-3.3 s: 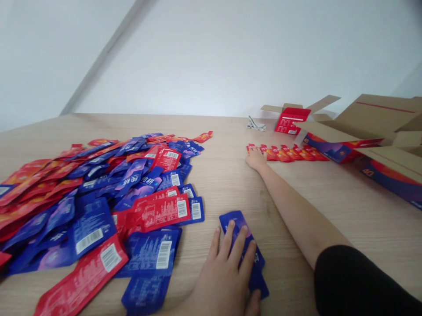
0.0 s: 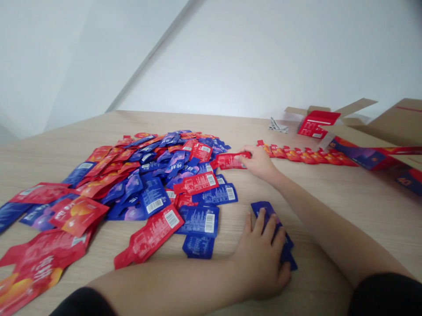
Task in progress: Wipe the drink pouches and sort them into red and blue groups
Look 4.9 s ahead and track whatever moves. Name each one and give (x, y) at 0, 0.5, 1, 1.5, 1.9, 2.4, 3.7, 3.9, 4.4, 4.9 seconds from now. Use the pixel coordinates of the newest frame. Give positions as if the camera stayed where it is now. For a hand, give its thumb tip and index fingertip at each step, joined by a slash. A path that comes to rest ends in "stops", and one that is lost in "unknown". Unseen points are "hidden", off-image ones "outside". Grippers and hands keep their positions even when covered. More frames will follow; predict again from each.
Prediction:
red drink pouch: (231, 161) (249, 152) (251, 150) stops
red drink pouch: (196, 183) (196, 183) (196, 183) (196, 183) (197, 183) (196, 186) (239, 148) (238, 150) (241, 150) (241, 150)
left hand: (299, 269)/(287, 230) (302, 270)/(288, 231) (305, 270)/(288, 229) (302, 271)/(288, 230) (297, 267)/(286, 229) (299, 269)/(288, 228) (298, 270)/(286, 230) (299, 270)/(286, 230) (234, 209)/(230, 204) (26, 308)/(37, 259)
right hand: (238, 157)/(235, 155) (246, 159)/(245, 157) (248, 156)/(247, 151) (243, 156)/(237, 155) (209, 185)/(210, 170) (206, 191)/(198, 171) (230, 153)/(233, 152) (234, 151)/(236, 146) (251, 171)/(245, 164) (155, 220)/(137, 226)

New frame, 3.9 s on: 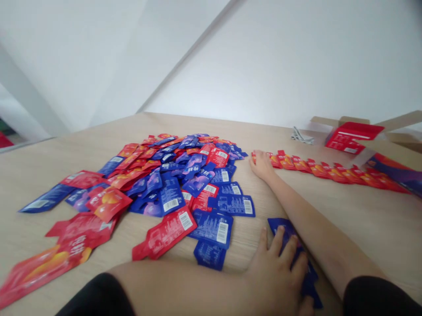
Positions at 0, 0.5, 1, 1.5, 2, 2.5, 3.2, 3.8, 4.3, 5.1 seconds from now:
red drink pouch: (108, 203) (108, 203) (108, 203) (108, 202) (267, 161) (417, 206) outside outside stops
red drink pouch: (45, 269) (45, 269) (67, 258) (69, 253) (142, 224) (215, 195) (308, 213) (389, 217) (397, 198) (395, 197)
left hand: (325, 307)/(310, 254) (253, 220)/(247, 215) (64, 277)/(76, 235) (61, 276)/(65, 245) unknown
right hand: (252, 158)/(254, 153) (270, 181)/(264, 173) (172, 218)/(156, 222) (104, 217)/(106, 215) (282, 175)/(274, 160) outside/(421, 213) (413, 209)/(416, 197) (390, 223)/(377, 206) (390, 203)/(388, 193) (389, 200)/(389, 197)

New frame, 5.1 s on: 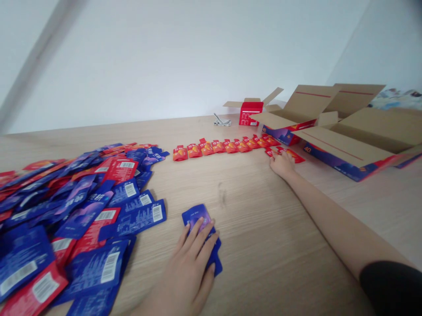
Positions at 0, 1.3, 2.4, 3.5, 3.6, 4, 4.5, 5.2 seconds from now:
red drink pouch: (33, 294) (50, 298) outside (268, 157) stops
stacked blue drink pouches: (202, 233) (191, 231) (154, 250) stops
left hand: (205, 265)/(221, 238) (74, 296)/(53, 270) outside (207, 268)/(218, 285) (207, 269)/(217, 285) (121, 262)/(134, 259) outside unknown
right hand: (271, 157)/(273, 155) (198, 227)/(201, 209) outside (274, 166)/(266, 161) (274, 166)/(265, 161) unknown

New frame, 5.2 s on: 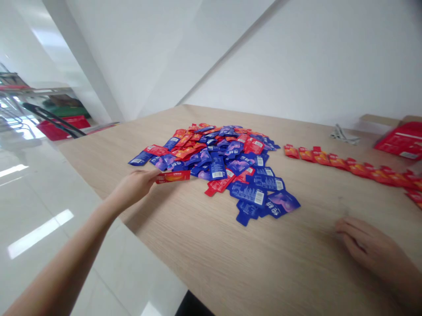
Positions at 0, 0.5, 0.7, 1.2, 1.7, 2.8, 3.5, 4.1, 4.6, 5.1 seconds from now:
red drink pouch: (171, 177) outside outside (411, 194) (401, 195) (411, 198) stops
red drink pouch: (220, 183) (220, 183) (220, 183) (220, 183) (220, 183) (225, 176) (323, 219) (375, 250) (387, 187) (376, 186)
left hand: (158, 178)/(163, 180) (363, 266)/(344, 267) (399, 275)/(381, 276) (329, 243)/(337, 250) (326, 241)/(337, 249) (215, 184)/(216, 183) (303, 204)/(290, 213) (351, 233)/(341, 242) (318, 231)/(323, 240) (323, 239)/(328, 251)
right hand: (344, 234)/(337, 234) outside outside outside/(395, 193) (418, 217)/(390, 195) (320, 191)/(307, 189) (356, 238)/(350, 217) (418, 263)/(385, 254) (406, 201)/(382, 187) (381, 200)/(367, 193)

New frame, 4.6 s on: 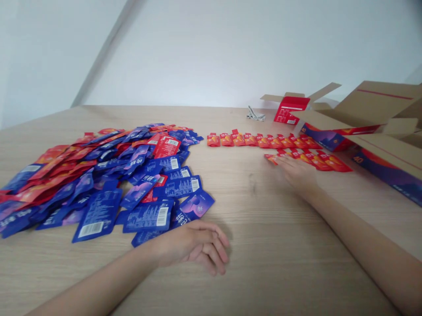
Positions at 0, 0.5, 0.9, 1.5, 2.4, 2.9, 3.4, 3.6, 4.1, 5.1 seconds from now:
red drink pouch: (154, 188) (154, 188) (154, 188) (150, 197) (262, 162) (257, 156) stops
red drink pouch: hidden hidden hidden hidden (171, 158) (171, 158) (171, 158) (171, 158) (171, 154) (240, 159)
blue drink pouch: (140, 191) (140, 191) (142, 190) (144, 189) (136, 187) (136, 184) (156, 194) stops
left hand: (221, 239)/(228, 246) (223, 249)/(229, 261) (163, 189)/(165, 181) (153, 202)/(146, 182) (144, 194)/(152, 179) (141, 196)/(137, 172) (154, 202)/(158, 184) (157, 205)/(162, 188) stops
right hand: (287, 166)/(274, 159) (277, 168)/(271, 164) (251, 170)/(244, 174) (158, 189)/(157, 187) (269, 164)/(262, 161) (260, 162)/(253, 161) (232, 161)/(223, 160) (192, 153)/(189, 150) (182, 149)/(184, 150) (250, 167)/(244, 163)

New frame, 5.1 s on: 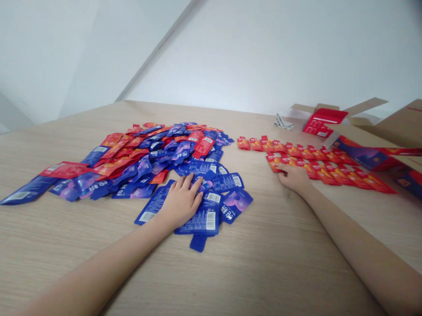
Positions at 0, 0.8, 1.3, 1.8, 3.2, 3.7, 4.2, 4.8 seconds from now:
red drink pouch: (204, 147) (204, 144) (235, 144) hidden hidden hidden hidden hidden
red drink pouch: hidden hidden (204, 153) (204, 152) (257, 161) (261, 162) stops
red drink pouch: (195, 138) (195, 138) (195, 138) (195, 138) (195, 138) (189, 132) (213, 144) (243, 159)
right hand: (281, 173)/(275, 168) (203, 139)/(205, 136) (224, 140)/(226, 142) (204, 142)/(209, 145) (255, 162)/(253, 161) (185, 136)/(193, 135) unknown

